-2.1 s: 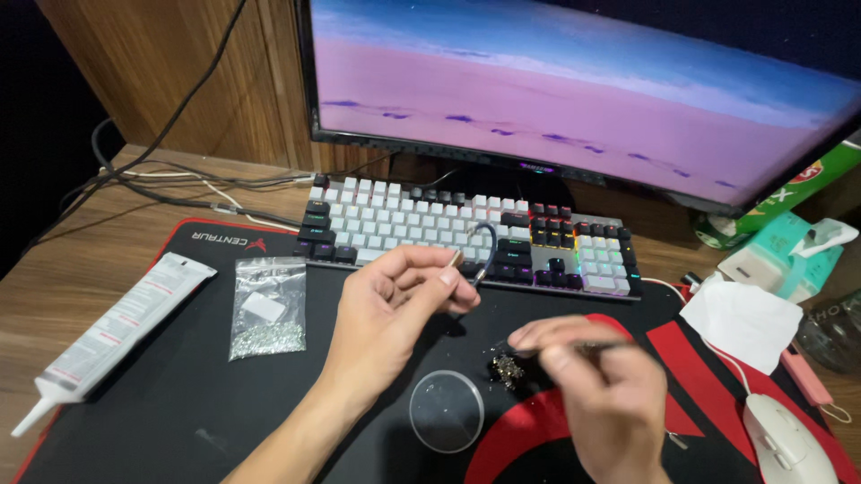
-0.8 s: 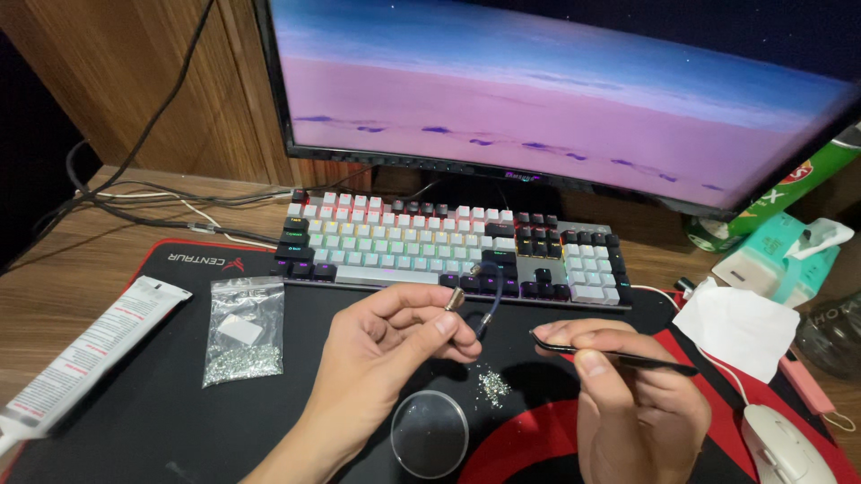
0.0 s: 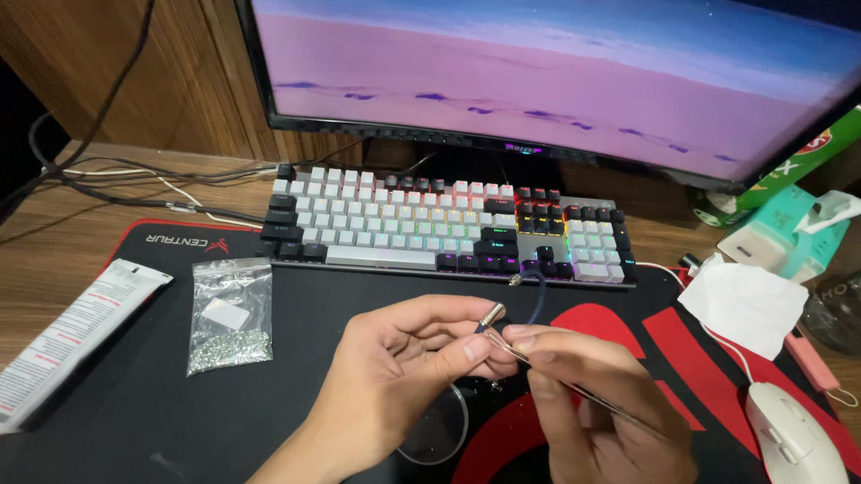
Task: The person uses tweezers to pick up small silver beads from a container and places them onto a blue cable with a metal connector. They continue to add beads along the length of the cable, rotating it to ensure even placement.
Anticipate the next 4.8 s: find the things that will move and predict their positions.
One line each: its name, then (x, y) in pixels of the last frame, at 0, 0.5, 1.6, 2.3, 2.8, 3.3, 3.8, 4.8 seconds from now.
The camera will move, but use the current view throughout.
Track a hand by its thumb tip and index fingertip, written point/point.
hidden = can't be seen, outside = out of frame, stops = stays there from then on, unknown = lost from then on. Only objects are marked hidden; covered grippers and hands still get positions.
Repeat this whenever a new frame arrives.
metal tweezers: (572, 384) (568, 391) (554, 395) stops

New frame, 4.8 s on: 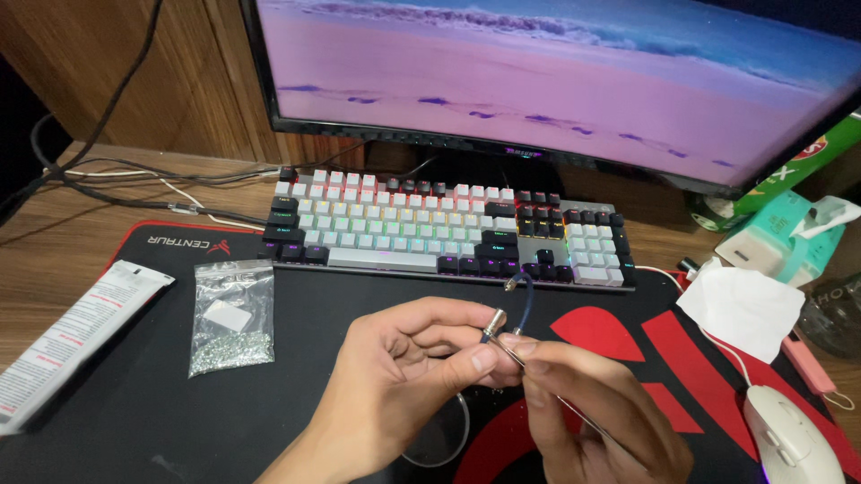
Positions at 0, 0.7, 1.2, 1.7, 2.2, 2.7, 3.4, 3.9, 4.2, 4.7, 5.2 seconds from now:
blue cable with metal connector: (521, 324) (525, 326) (525, 326) (521, 325) (487, 302) (487, 306) (494, 311) (474, 297) (477, 304) (460, 294) (468, 300)
metal tweezers: (557, 398) (582, 407) (577, 405) (569, 412) (552, 404) (560, 417) (592, 435) (590, 447) (575, 442) (587, 405) (574, 401)
left hand: (493, 358)/(497, 322) (493, 362)/(499, 319) (497, 365)/(498, 320) (496, 362)/(499, 320) (466, 321)/(465, 288) (463, 320)/(465, 287) (469, 325)/(469, 289) (496, 354)/(499, 351) (504, 368)/(509, 361) (484, 352)/(484, 354) (481, 361)/(486, 358)
right hand: (536, 376)/(530, 364) (544, 375)/(538, 371) (537, 372)/(527, 371) (535, 376)/(523, 370) (559, 443)/(550, 415) (600, 475)/(555, 430) (592, 465)/(582, 427) (563, 410)/(561, 384) (549, 412)/(544, 379) (566, 399)/(555, 386) (556, 402)/(545, 388)

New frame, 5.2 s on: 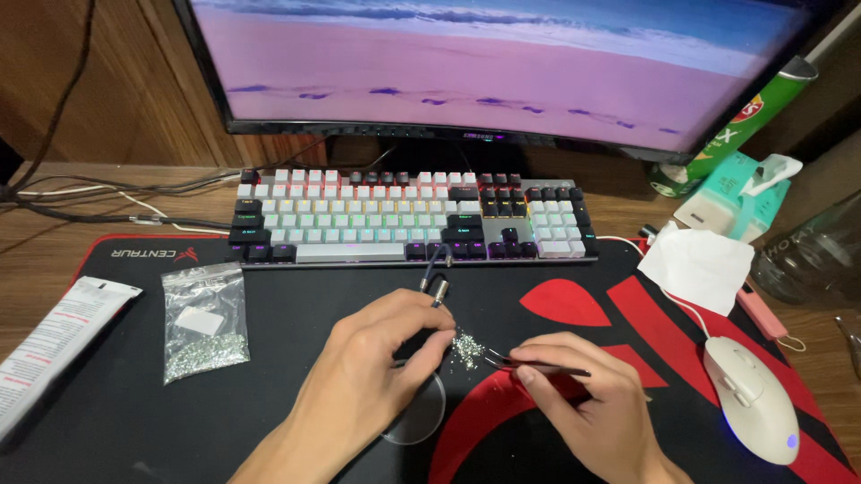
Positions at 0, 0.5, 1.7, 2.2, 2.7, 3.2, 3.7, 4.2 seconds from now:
blue cable with metal connector: (430, 280) (429, 279) (433, 268) (377, 235) (384, 238) (390, 238) stops
metal tweezers: (541, 366) (531, 370) (541, 367) (431, 378) stops
left hand: (447, 335)/(452, 332) (447, 332)/(450, 329) (439, 316)/(441, 304) (374, 264)/(352, 274) (382, 270)/(364, 279) stops
right hand: (524, 368)/(514, 357) (514, 371)/(503, 369) (524, 365)/(513, 367) (416, 378)/(408, 379) stops

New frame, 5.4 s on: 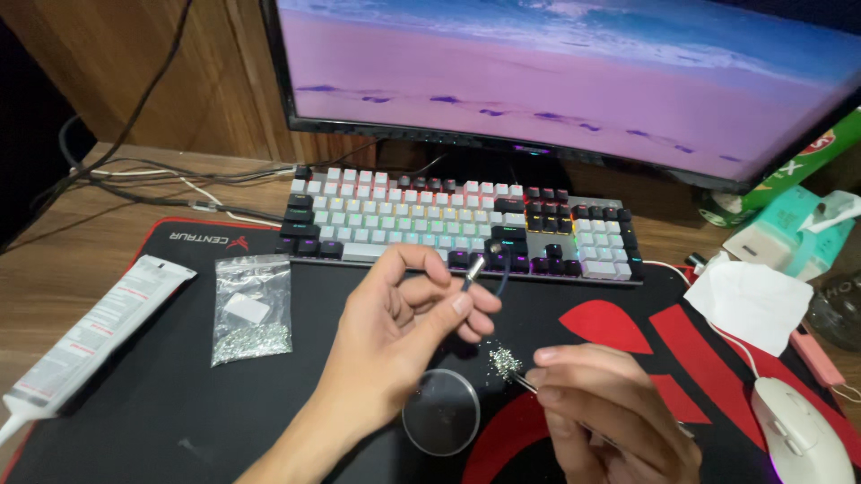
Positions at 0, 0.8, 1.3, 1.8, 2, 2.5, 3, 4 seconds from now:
blue cable with metal connector: (495, 288) (514, 321) (517, 328) (516, 327) (516, 327) (515, 326) (519, 330) (521, 333)
metal tweezers: (572, 417) (598, 390) (589, 397) (586, 397) (586, 396) (586, 396) (592, 400) (591, 401)
left hand: (468, 298)/(444, 289) (506, 338)/(478, 334) (505, 341)/(479, 337) (505, 341)/(479, 341) (506, 343)/(480, 342) (507, 342)/(478, 343) (512, 349)/(481, 346) (512, 354)/(485, 352)
right hand: (554, 397)/(543, 392) (578, 369)/(564, 368) (565, 374)/(553, 367) stops

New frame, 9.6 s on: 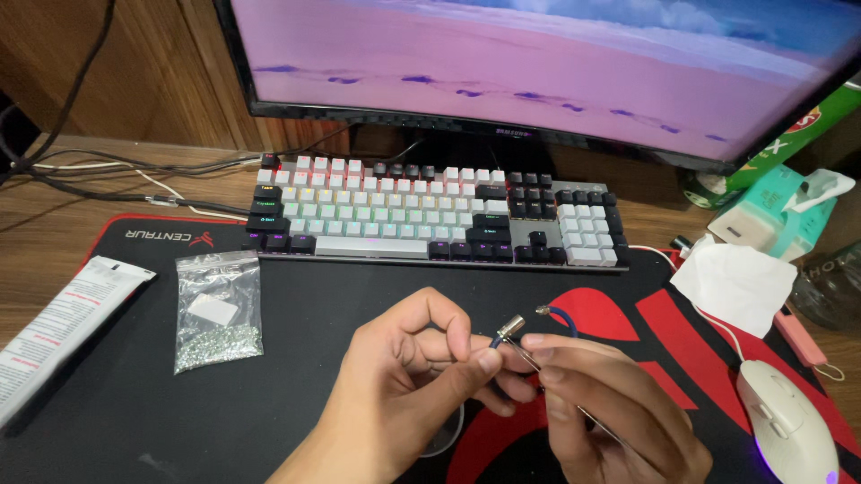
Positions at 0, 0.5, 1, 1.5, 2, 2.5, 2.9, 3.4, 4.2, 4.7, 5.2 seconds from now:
blue cable with metal connector: (504, 332) (490, 319) (443, 258) (453, 263) (461, 267) (465, 269) (467, 269) (468, 270) (497, 303) (493, 322) (490, 320)
metal tweezers: (579, 407) (593, 408) (494, 382) (454, 383) (450, 381) (451, 381) (452, 380) (453, 381) (616, 375) (595, 378) (592, 373)
left hand: (496, 354)/(464, 358) (491, 342)/(452, 344) (399, 268)/(375, 288) (406, 275)/(381, 288) (413, 277)/(388, 292) (416, 279)/(391, 294) (416, 279)/(391, 294) (417, 280)/(392, 295) (452, 304)/(424, 311) (491, 341)/(482, 308) (486, 338)/(502, 307)
right hand: (552, 381)/(543, 374) (568, 381)/(561, 380) (467, 387)/(450, 389) (438, 387)/(430, 385) (437, 384)/(428, 385) (435, 385)/(427, 383) (436, 385)/(429, 382) (438, 385)/(430, 382) (590, 356)/(577, 355) (561, 354)/(550, 352) (561, 351)/(555, 349)

